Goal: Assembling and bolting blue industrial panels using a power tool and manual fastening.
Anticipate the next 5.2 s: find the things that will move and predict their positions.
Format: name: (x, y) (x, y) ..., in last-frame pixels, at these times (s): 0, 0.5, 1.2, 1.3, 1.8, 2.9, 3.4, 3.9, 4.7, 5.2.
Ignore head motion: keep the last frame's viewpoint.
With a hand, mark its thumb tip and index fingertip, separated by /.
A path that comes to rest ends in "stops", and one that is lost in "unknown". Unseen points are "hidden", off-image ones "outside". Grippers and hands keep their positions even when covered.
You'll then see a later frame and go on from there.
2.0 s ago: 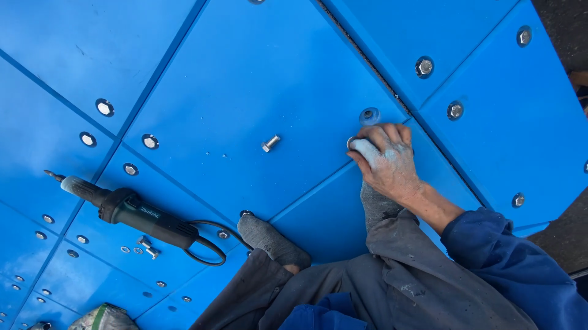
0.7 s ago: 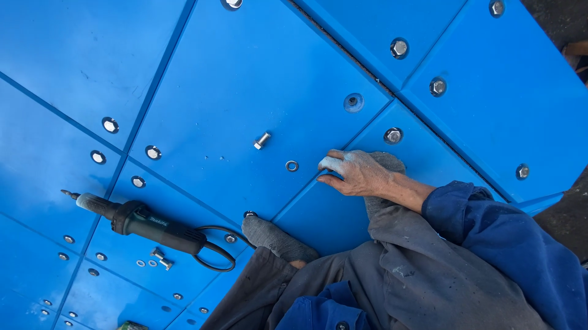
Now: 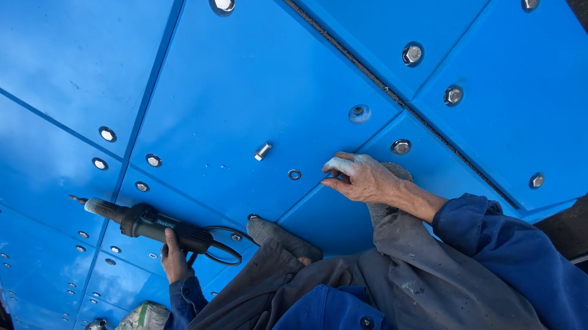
Makita die grinder: (147, 223) (126, 225) (300, 213) (294, 227) (323, 228) (326, 189) (326, 184) (330, 184) (335, 184) (339, 183)
left hand: (171, 231)/(165, 242) (169, 247)/(167, 242) (321, 313)/(293, 256) (314, 316)/(286, 264) outside/(283, 268) (288, 239)/(283, 234) (283, 234)/(278, 228) (291, 229)/(276, 226) (312, 237)/(297, 223) (315, 228)/(299, 216)
right hand: (325, 187)/(327, 175) (310, 206)/(303, 164) (324, 228)/(320, 152) (330, 204)/(310, 157) (353, 146)/(339, 152) (367, 114)/(351, 122) (371, 110)/(351, 119) (375, 110)/(354, 118) (369, 116)/(348, 125) (371, 114)/(351, 122)

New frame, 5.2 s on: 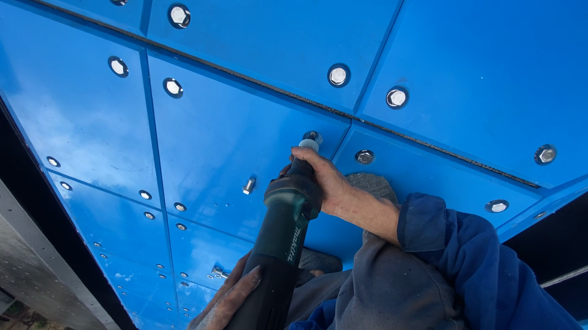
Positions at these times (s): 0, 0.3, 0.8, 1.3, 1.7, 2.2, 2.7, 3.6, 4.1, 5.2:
Makita die grinder: (288, 216) (288, 215) (266, 243) (228, 261) (243, 235) (214, 231) (218, 229) (213, 236) stops
steel hex bolt: (249, 185) (249, 185) (249, 185) (249, 185) (249, 185) (249, 185) (249, 185) (252, 193) (276, 215) (315, 171)
steel washer: hidden hidden hidden hidden hidden (271, 214) (271, 214) (276, 214) (279, 214) (309, 177)
left hand: (258, 264)/(267, 247) (261, 256)/(268, 244) (230, 292)/(241, 280) (246, 295)/(234, 270) (258, 264)/(250, 255) (228, 244)/(222, 246) (236, 241)/(220, 247) (252, 201)/(244, 192) (272, 230)/(273, 213) (295, 214)/(299, 198)
right hand: (299, 151)/(291, 158) (302, 150)/(292, 158) (267, 181)/(262, 180) (202, 257)/(208, 230) (244, 247)/(242, 223) (325, 170)/(309, 145) (321, 176)/(327, 165) (303, 209)/(289, 203) (278, 220)/(277, 215) (312, 184)/(305, 175)

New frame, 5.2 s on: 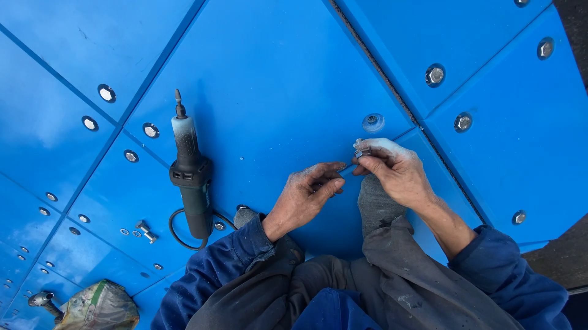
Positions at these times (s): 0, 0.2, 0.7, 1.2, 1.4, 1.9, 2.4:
steel hex bolt: (361, 149) (371, 130) (368, 125) (367, 126) (365, 126) (363, 128) (369, 124)
steel washer: (361, 152) (371, 133) (367, 127) hidden hidden hidden hidden
left hand: (336, 183)/(340, 168) (317, 185)/(319, 175) (274, 203)/(273, 196) (279, 210)/(273, 199) stops
right hand: (364, 159)/(356, 148) (375, 135)/(367, 126) (372, 127)/(368, 123) (368, 137)/(371, 125) (371, 133)/(368, 122) (383, 135)/(365, 127) (364, 134)/(378, 124)

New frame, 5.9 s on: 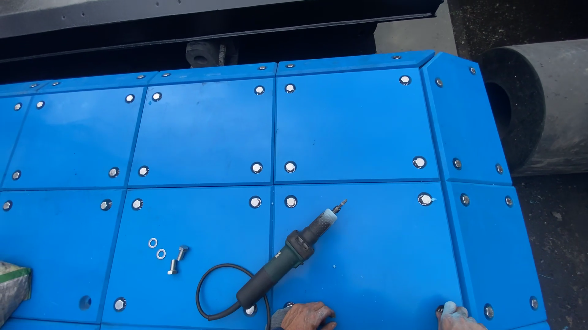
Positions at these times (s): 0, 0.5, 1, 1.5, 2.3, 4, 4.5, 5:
Makita die grinder: (292, 252) (292, 252) (292, 252) (292, 252) (292, 252) (304, 240) (305, 242) hidden
left hand: (334, 326)/(330, 316) (337, 327)/(335, 317) (336, 312)/(336, 298) (417, 306)/(421, 282) (418, 286)/(426, 259) (313, 259)/(301, 222) (313, 259)/(300, 221) (307, 246)/(278, 210)

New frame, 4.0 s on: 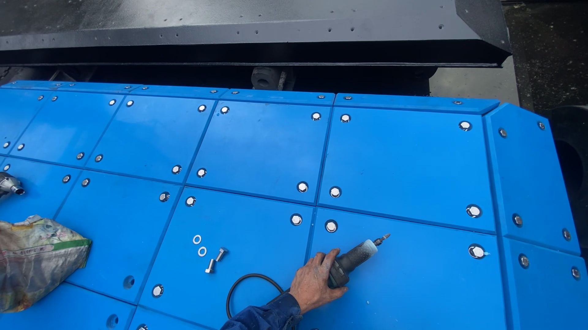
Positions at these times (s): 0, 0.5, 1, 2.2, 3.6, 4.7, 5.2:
Makita die grinder: (338, 269) (339, 271) hidden (340, 289) outside outside outside
left hand: (345, 291)/(338, 249) (345, 291)/(337, 248) (343, 276)/(317, 232) (322, 319)/(314, 284) outside outside outside

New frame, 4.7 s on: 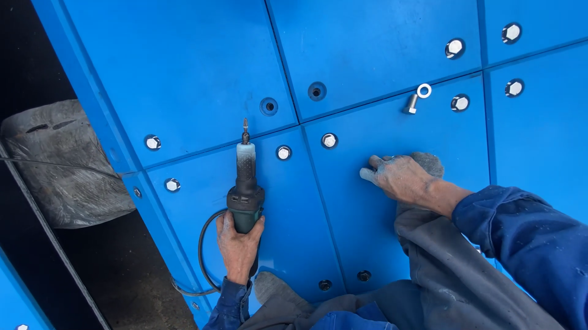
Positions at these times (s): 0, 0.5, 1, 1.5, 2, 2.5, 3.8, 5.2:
steel hex bolt: (454, 48) (460, 43) (458, 46) (458, 47) (457, 46) (458, 47) (512, 11) (512, 11)
steel washer: hidden hidden hidden hidden hidden hidden (461, 35) (453, 95)
left hand: (263, 221)/(242, 211) (263, 225)/(234, 213) (249, 220)/(218, 215) (287, 154)/(271, 144) (326, 166)/(317, 154) (335, 165)/(328, 160) (333, 164)/(324, 162) (332, 154)/(322, 146)
right hand: (377, 178)/(371, 170) (444, 53)/(455, 44) (458, 55)/(469, 44) (455, 48)/(473, 53) (468, 52)/(465, 39) (454, 52)/(471, 43) (455, 55)/(458, 47) (444, 82)/(458, 47)

